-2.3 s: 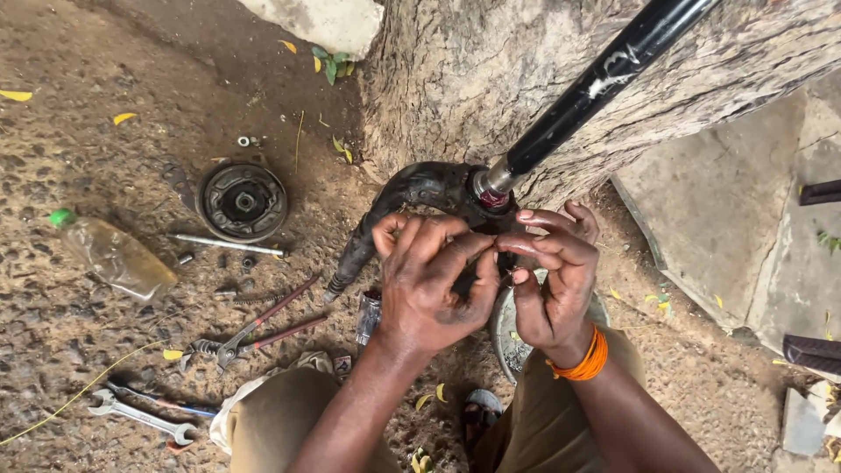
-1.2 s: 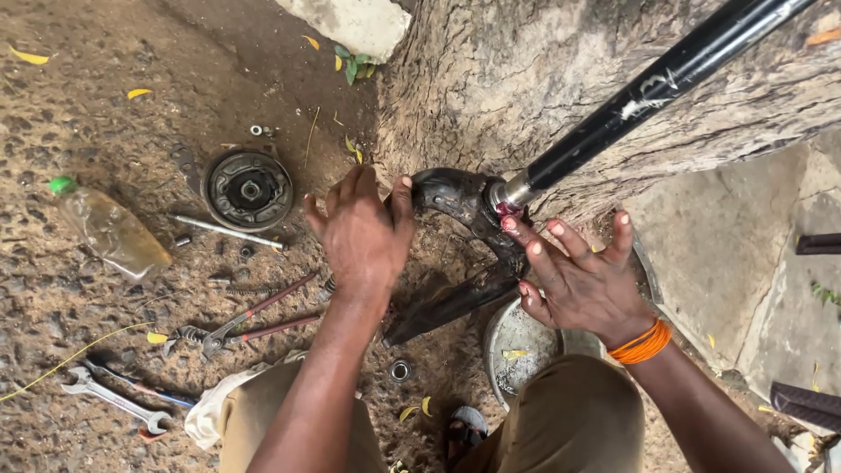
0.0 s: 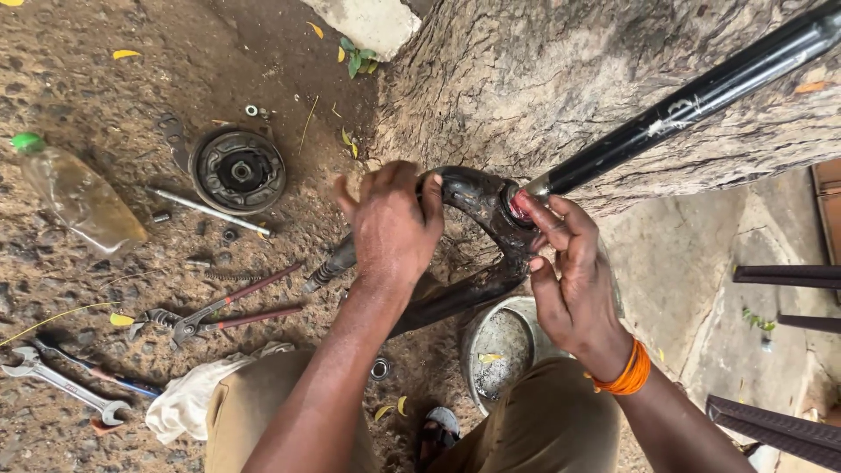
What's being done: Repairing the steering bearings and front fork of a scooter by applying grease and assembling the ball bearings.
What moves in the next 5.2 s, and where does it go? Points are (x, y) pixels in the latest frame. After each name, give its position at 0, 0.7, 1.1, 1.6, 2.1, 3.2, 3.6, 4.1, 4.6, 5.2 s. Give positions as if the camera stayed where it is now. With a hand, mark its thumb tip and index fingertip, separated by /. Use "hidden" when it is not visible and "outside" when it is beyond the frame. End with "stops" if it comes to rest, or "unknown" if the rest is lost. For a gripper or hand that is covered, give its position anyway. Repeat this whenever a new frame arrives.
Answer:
left hand: (429, 180)/(413, 176) (440, 193)/(424, 190) (441, 193)/(426, 188) (443, 196)/(426, 192) (441, 194)/(432, 189) (445, 193)/(431, 175) (429, 196)/(418, 182) (443, 206)/(429, 198) (437, 210)/(422, 207) (436, 217)/(419, 214)
right hand: (535, 253)/(556, 199) (537, 264)/(548, 194) (535, 251)/(548, 178) (546, 269)/(568, 211) (546, 269)/(548, 220) (585, 238)/(587, 206) (600, 248)/(572, 215) (586, 257)/(624, 195) (605, 252)/(630, 191) (637, 241)/(645, 222)

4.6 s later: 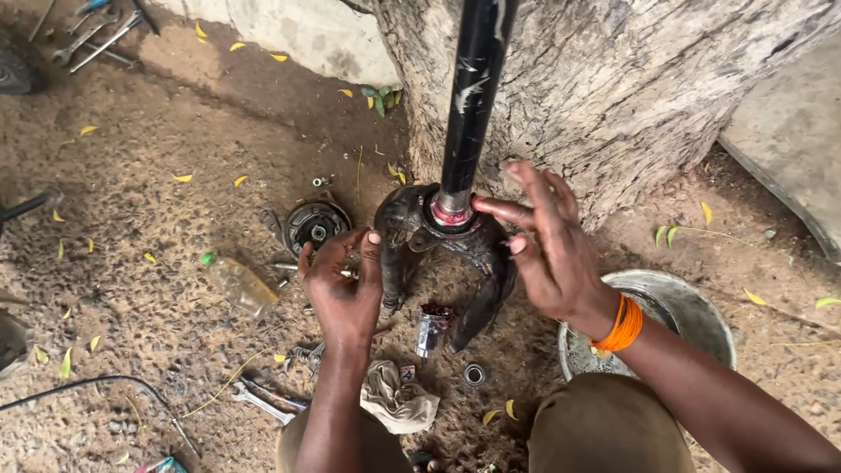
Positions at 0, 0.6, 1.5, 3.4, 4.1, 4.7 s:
left hand: (374, 237)/(368, 236) (349, 252)/(346, 250) (309, 328)/(308, 312) outside/(181, 456) (376, 379)/(372, 356) (433, 337)/(424, 327)
right hand: (516, 238)/(531, 152) (559, 211)/(558, 185) (384, 246)/(393, 256) (481, 210)/(484, 193) (370, 347)/(364, 339) (415, 335)/(402, 320)

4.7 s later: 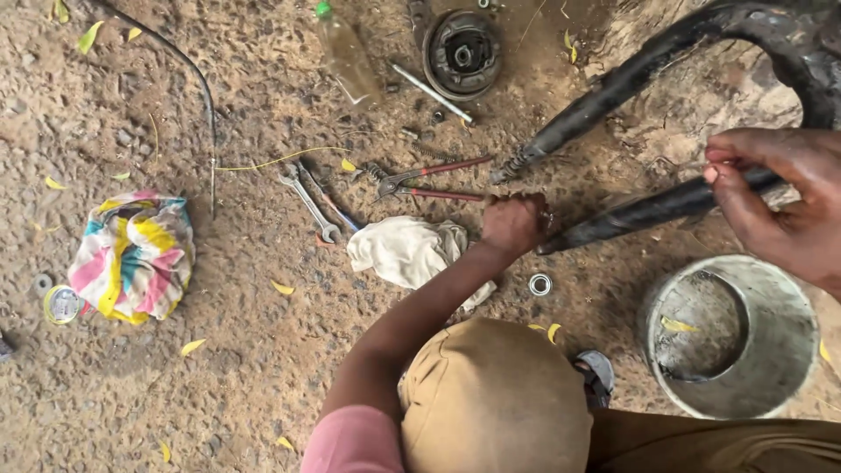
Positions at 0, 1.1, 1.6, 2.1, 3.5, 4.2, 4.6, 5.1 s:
small clear plastic grease cup: (543, 218) hidden (213, 268) stops
shiny steel bearing race ring: (540, 284) (540, 284) (540, 284) (540, 284) (579, 239) (526, 172) (486, 121) (468, 159)
left hand: (551, 222)/(538, 209) (326, 233)/(313, 219) (568, 209)/(557, 156) (664, 309)/(590, 263) (422, 85)/(554, 84) (389, 100)/(436, 22) (369, 105)/(460, 33) (354, 102)/(440, 25)
right hand: (709, 161)/(716, 133) (751, 148)/(760, 113) outside (605, 307)/(609, 279) (597, 248)/(601, 238) (486, 179)/(487, 161) (498, 135)/(489, 113) (488, 179)/(482, 154)

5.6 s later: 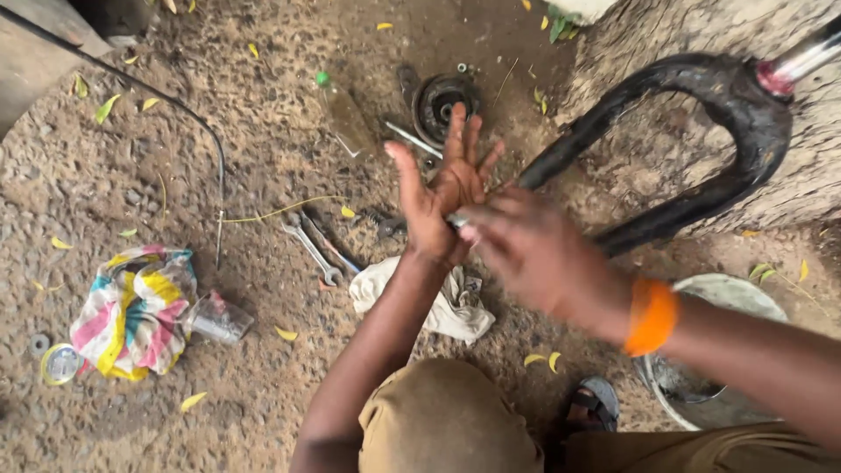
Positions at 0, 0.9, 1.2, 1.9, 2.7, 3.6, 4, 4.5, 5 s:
shiny steel bearing race ring: (459, 221) (522, 166) (487, 143) (481, 143) (530, 128) (597, 179) (594, 185) (552, 152) (546, 150)
left hand: (381, 155)/(459, 107) (529, 202)/(523, 129) (488, 165)/(479, 112) (481, 170)/(474, 108) (535, 163)/(533, 97) (590, 202)/(602, 143) (586, 198)/(601, 154) (538, 161)/(552, 123) (534, 161)/(546, 120)
right hand: (476, 235)/(467, 207) (550, 150)/(521, 155) (593, 141)/(551, 106) (624, 158)/(554, 95) (801, 170)/(669, 57) (661, 155)/(616, 119) (635, 179)/(671, 99) (579, 242)/(606, 165) (620, 276)/(626, 148)

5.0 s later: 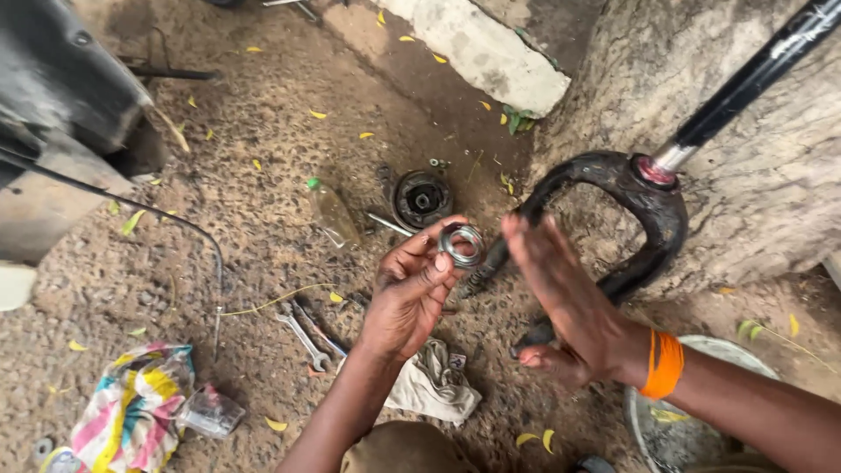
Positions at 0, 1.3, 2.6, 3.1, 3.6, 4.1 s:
shiny steel bearing race ring: (461, 244) (458, 240) (460, 247) (409, 257) (413, 289) (417, 279)
left hand: (445, 257)/(458, 220) (441, 250)/(461, 216) (466, 268)/(417, 191) (410, 278)/(398, 234) (414, 296)/(409, 268) (345, 328)/(334, 312)
right hand: (525, 354)/(510, 244) (580, 304)/(523, 219) (561, 261)/(528, 222) (564, 386)/(511, 349) (554, 396)/(519, 359) (518, 366)/(496, 340)

